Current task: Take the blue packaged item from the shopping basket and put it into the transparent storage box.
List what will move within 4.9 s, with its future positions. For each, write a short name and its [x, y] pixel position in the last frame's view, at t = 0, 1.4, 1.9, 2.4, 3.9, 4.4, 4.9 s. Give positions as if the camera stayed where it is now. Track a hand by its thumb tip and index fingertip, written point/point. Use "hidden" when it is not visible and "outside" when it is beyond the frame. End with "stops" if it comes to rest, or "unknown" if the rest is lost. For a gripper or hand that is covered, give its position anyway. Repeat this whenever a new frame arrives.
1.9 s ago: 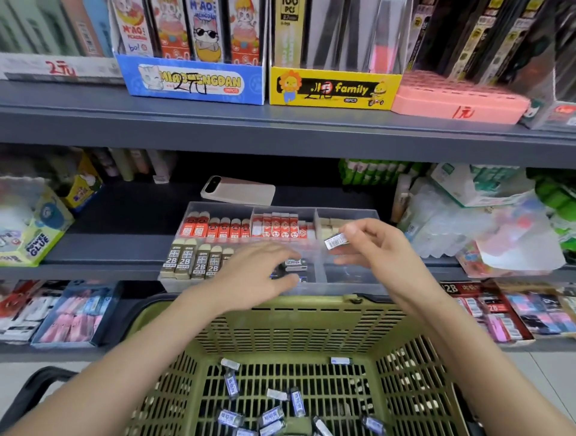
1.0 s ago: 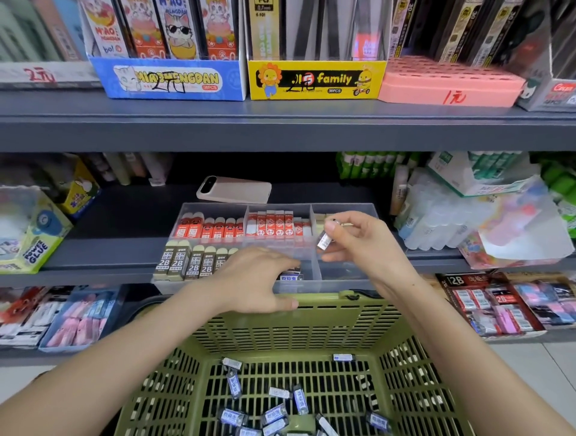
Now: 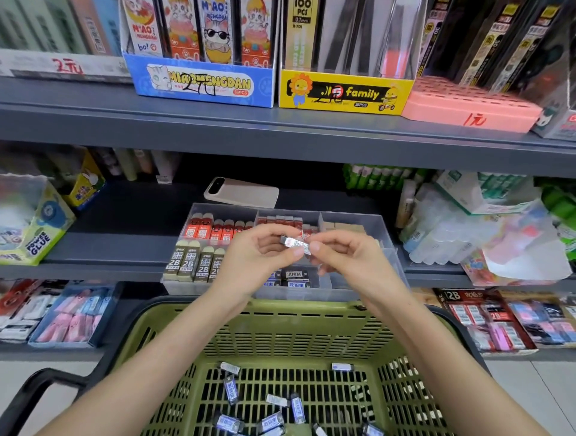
blue-labelled eraser: [296, 245] [302, 267] [295, 269] [295, 269] [295, 269] hidden hidden
bunch of blue-labelled erasers: hidden hidden hidden [275, 420] [263, 332] [236, 270] [238, 273]
blue-labelled eraser: hidden hidden outside outside [331, 284] [292, 267] [291, 266]
left hand: [303, 253]/[300, 232] [305, 309]/[307, 262] [284, 325]/[286, 307] outside/[299, 395] [279, 317]/[286, 319] [241, 244]/[258, 248] [241, 251]/[257, 254]
right hand: [308, 246]/[304, 242] [309, 243]/[301, 244] [317, 379]/[314, 374] outside/[308, 418] [323, 290]/[317, 267] [301, 266]/[299, 259] [294, 256]/[300, 259]

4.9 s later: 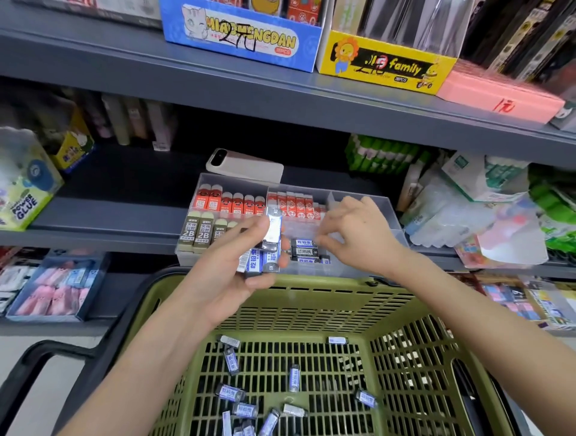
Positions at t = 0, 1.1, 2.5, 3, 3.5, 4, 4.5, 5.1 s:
bunch of blue-labelled erasers: [264, 246] [228, 239] [213, 240] [205, 239] [239, 241] [263, 225] hidden hidden
blue-labelled eraser: hidden hidden [235, 253] [290, 222] [277, 244] [281, 245] hidden hidden
left hand: [270, 223]/[282, 228] [244, 226]/[247, 206] [237, 221]/[242, 203] [228, 211]/[239, 217] [235, 222]/[254, 221] [261, 229]/[261, 208] [286, 250]/[269, 243] [275, 258]/[264, 250]
right hand: [309, 233]/[312, 236] [279, 247]/[275, 256] [231, 250]/[237, 261] [289, 223]/[290, 205] [276, 236]/[292, 258] [296, 216]/[294, 238] [301, 223]/[305, 230] [297, 231]/[293, 236]

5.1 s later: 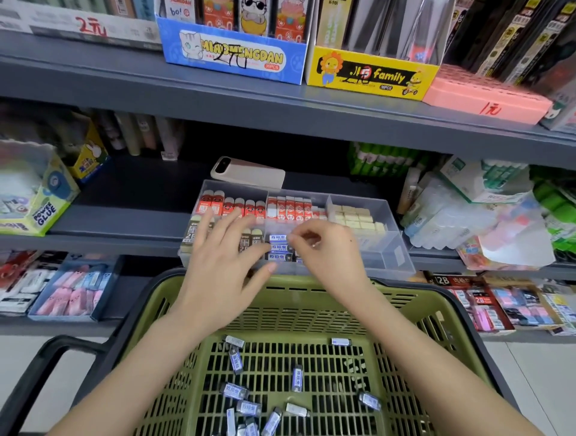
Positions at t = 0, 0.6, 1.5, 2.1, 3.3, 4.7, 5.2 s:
bunch of blue-labelled erasers: hidden [238, 391] [248, 372] [256, 381] [263, 300] [240, 273] [245, 278]
blue-labelled eraser: hidden hidden hidden hidden [317, 290] [302, 248] hidden
blue-labelled eraser: hidden hidden hidden hidden [290, 280] [264, 242] [274, 244]
left hand: [272, 259]/[263, 251] [236, 398]/[251, 370] [253, 362]/[258, 358] [272, 354]/[277, 368] [285, 269]/[289, 269] [253, 237]/[264, 232] [266, 247]/[277, 234]
right hand: [293, 233]/[290, 238] [293, 412]/[288, 374] [291, 405]/[288, 378] [279, 372]/[275, 358] [313, 288]/[299, 269] [311, 250]/[311, 253] [281, 248]/[280, 237]

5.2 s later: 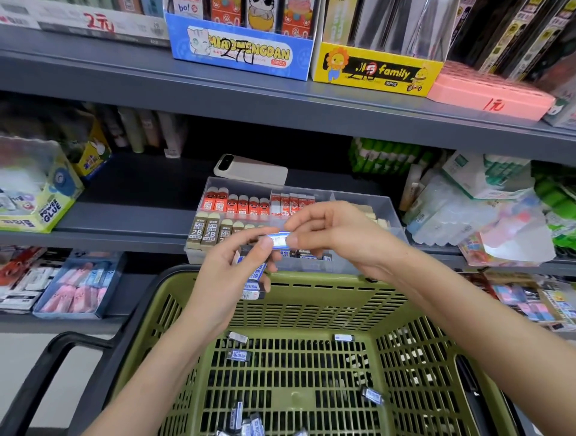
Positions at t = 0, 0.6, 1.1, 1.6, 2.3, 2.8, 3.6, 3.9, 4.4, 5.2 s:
bunch of blue-labelled erasers: [252, 273] [244, 268] [249, 257] [266, 265] [234, 251] [255, 246] [252, 256] [250, 257] [259, 256] [277, 236]
blue-labelled eraser: [280, 240] [308, 246] hidden hidden hidden hidden hidden hidden hidden hidden
blue-labelled eraser: hidden hidden hidden hidden hidden [267, 242] [324, 224] [310, 235] stops
left hand: [273, 242]/[283, 231] [243, 223]/[264, 234] [247, 217]/[257, 221] [268, 223]/[275, 225] [246, 238]/[252, 234] [270, 236]/[270, 228] [268, 235]/[269, 227] [259, 254]/[264, 225] [258, 242]/[278, 231] [280, 231]/[288, 220]
right hand: [286, 244]/[285, 233] [320, 238]/[313, 242] [289, 232]/[289, 226] [276, 283]/[268, 270] [303, 232]/[312, 233] [308, 228]/[319, 234] [325, 222]/[325, 212] [311, 224]/[316, 228] [322, 225]/[325, 233] [326, 219]/[331, 205]

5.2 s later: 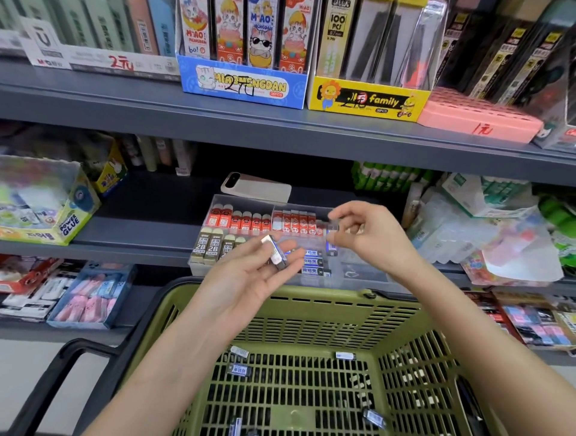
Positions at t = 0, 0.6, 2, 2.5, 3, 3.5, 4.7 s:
blue-labelled eraser: [331, 246] hidden hidden [327, 269] [327, 269] [327, 269] hidden
bunch of blue-labelled erasers: hidden hidden hidden hidden [244, 372] [244, 372] [208, 349]
left hand: [276, 247]/[285, 236] [273, 252]/[275, 241] [235, 288]/[228, 263] [250, 315]/[249, 299] [242, 358]/[248, 341] [248, 374]/[247, 347] [229, 325]/[237, 330]
right hand: [323, 235]/[328, 222] [315, 266]/[323, 259] [282, 263]/[285, 266] [327, 302]/[323, 310] [369, 427]/[368, 406] [348, 363]/[345, 351] outside/[219, 432]

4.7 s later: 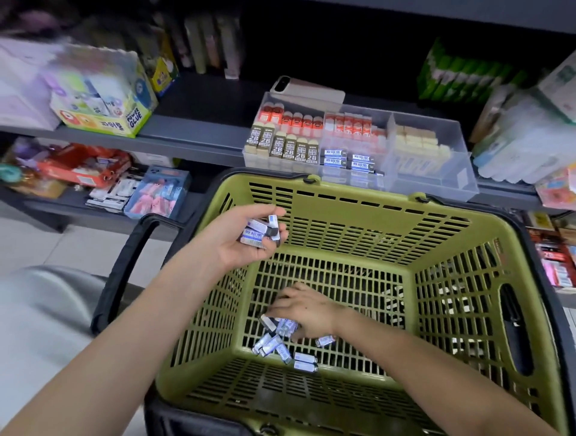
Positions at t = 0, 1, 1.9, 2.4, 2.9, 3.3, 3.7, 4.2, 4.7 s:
bunch of blue-labelled erasers: [260, 231] [294, 273] [290, 176] [270, 153] [288, 155] [290, 156] [283, 153] [288, 153] [278, 148]
bunch of blue-labelled erasers: [286, 327] [323, 256] hidden hidden hidden hidden hidden hidden hidden
blue-labelled eraser: hidden hidden [360, 130] [337, 147] [337, 141] [337, 141] hidden hidden hidden
blue-labelled eraser: hidden hidden [307, 157] [284, 134] [305, 140] [327, 122] [334, 152] [335, 147] [337, 141]
blue-labelled eraser: hidden hidden [303, 168] [281, 146] [300, 151] [305, 146] [297, 143] [308, 139] [360, 127]
left hand: [279, 214]/[286, 218] [306, 241]/[321, 262] [297, 138]/[322, 158] [274, 114]/[298, 130] [293, 116]/[316, 139] [294, 113]/[320, 131] [287, 114]/[313, 128] [301, 112]/[321, 125] [291, 116]/[310, 125]
right hand: [290, 334]/[265, 309] [311, 265]/[311, 237] [362, 130]/[367, 125] [346, 158]/[348, 149] [337, 120]/[331, 134] [341, 117]/[342, 112] [350, 149]/[345, 149] [317, 130]/[315, 125] [363, 122]/[371, 116]

